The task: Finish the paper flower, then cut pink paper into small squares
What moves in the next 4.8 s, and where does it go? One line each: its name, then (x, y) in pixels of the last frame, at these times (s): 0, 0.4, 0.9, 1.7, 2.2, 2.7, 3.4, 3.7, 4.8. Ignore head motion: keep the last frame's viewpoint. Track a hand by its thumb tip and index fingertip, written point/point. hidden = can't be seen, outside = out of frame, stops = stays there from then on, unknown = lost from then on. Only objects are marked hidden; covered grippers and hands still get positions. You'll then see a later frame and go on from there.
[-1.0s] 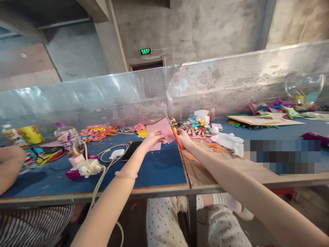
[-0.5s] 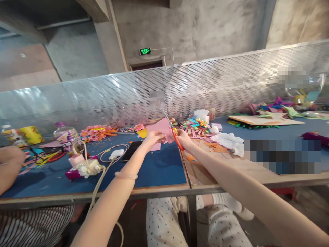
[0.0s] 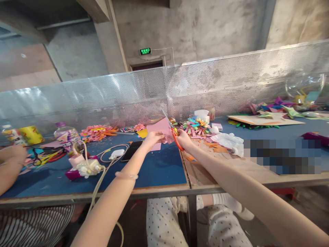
red-handled scissors: (174, 132) (174, 131) (175, 129) (178, 126) (178, 126) (180, 127) (177, 127) (175, 129) (177, 128)
pink paper piece: (167, 136) (167, 136) (168, 136) (167, 136) (167, 138) (167, 136) (163, 133) (163, 131) (161, 130)
pink paper piece: hidden hidden (171, 142) (170, 143) (171, 144) (170, 142) (167, 139) stops
left hand: (167, 136)/(166, 134) (166, 135)/(165, 135) (169, 138)/(166, 137) (168, 139)/(166, 138) (168, 141)/(167, 141) (166, 139)/(166, 138) (164, 134)/(162, 133) stops

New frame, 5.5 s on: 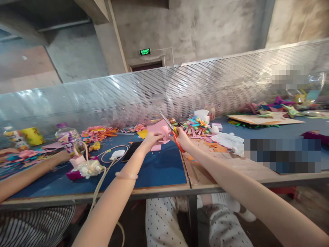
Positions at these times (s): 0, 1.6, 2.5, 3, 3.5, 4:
pink paper piece: (164, 132) (149, 122) (157, 120) stops
left hand: (166, 135)/(165, 136) (148, 128)/(147, 128) (154, 125)/(151, 126) (156, 126)/(154, 126) stops

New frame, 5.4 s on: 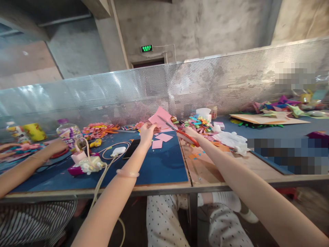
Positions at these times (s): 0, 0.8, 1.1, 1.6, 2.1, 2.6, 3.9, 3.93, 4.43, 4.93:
left hand: (157, 124)/(156, 124) (156, 123)/(156, 124) (157, 123)/(159, 124) (157, 123)/(158, 124) (156, 123)/(158, 126) (158, 124)/(160, 128) stops
right hand: (177, 137)/(178, 139) (177, 137)/(180, 139) (177, 137)/(180, 140) (177, 137)/(181, 141) (171, 139)/(178, 142) (170, 139)/(175, 141) (170, 138)/(177, 141) (170, 138)/(177, 141) (171, 137)/(175, 140) (172, 136)/(177, 141)

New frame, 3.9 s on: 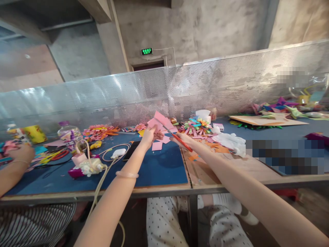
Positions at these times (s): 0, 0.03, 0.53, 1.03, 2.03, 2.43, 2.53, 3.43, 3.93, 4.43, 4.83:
red-handled scissors: (174, 136) (174, 136) (174, 135) (175, 136) (179, 134) (181, 133) (180, 133) (185, 132) (187, 131) (187, 134) (186, 138)
pink paper piece: (157, 121) (157, 121) (158, 121) (158, 122) (157, 144) (159, 148) stops
pink paper piece: (166, 140) (166, 140) (166, 140) (166, 140) (166, 140) (166, 140) (166, 140) (166, 140) (166, 140) (168, 137) (164, 129)
left hand: (158, 125)/(159, 129) (158, 125)/(159, 129) (159, 125)/(160, 130) (159, 126)/(161, 130) (159, 143)/(154, 141) (169, 143)/(168, 141) (172, 147)/(172, 144) (174, 143)/(175, 141) (163, 143)/(158, 143) (171, 141)/(169, 142) (161, 133)/(163, 127)

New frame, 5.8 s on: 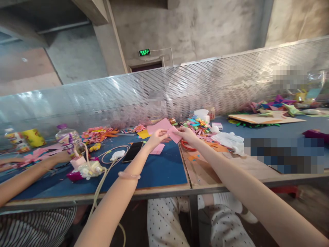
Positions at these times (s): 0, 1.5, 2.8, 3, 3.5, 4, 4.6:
right hand: (173, 132)/(173, 133) (171, 135)/(172, 133) (171, 135)/(173, 134) (171, 135)/(173, 134) (170, 136)/(174, 134) (171, 139)/(174, 139) (173, 139)/(177, 141)

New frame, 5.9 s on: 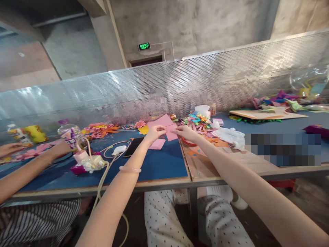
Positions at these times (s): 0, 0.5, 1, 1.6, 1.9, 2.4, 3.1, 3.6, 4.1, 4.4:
red-handled scissors: (187, 141) (187, 141) (187, 141) (187, 141) (187, 141) (186, 137) (175, 128) (177, 126) (178, 124) (177, 127)
pink paper piece: (171, 132) (170, 130) (168, 127) (170, 130) (170, 128) (168, 127) (173, 132) (170, 135) (167, 122) (150, 114)
left hand: (168, 132)/(167, 131) (165, 129)/(164, 127) (166, 130)/(166, 131) (167, 131)/(166, 132) (164, 132)/(163, 131) (162, 131)/(160, 131) (170, 133)/(171, 130) (167, 136)/(166, 134) (163, 125)/(161, 124) (148, 120)/(147, 121)
right hand: (172, 131)/(177, 135) (172, 134)/(173, 136) (173, 131)/(175, 125) (174, 131)/(172, 125) (176, 128)/(176, 127) (185, 139)/(187, 136) (172, 131)/(172, 133) unknown

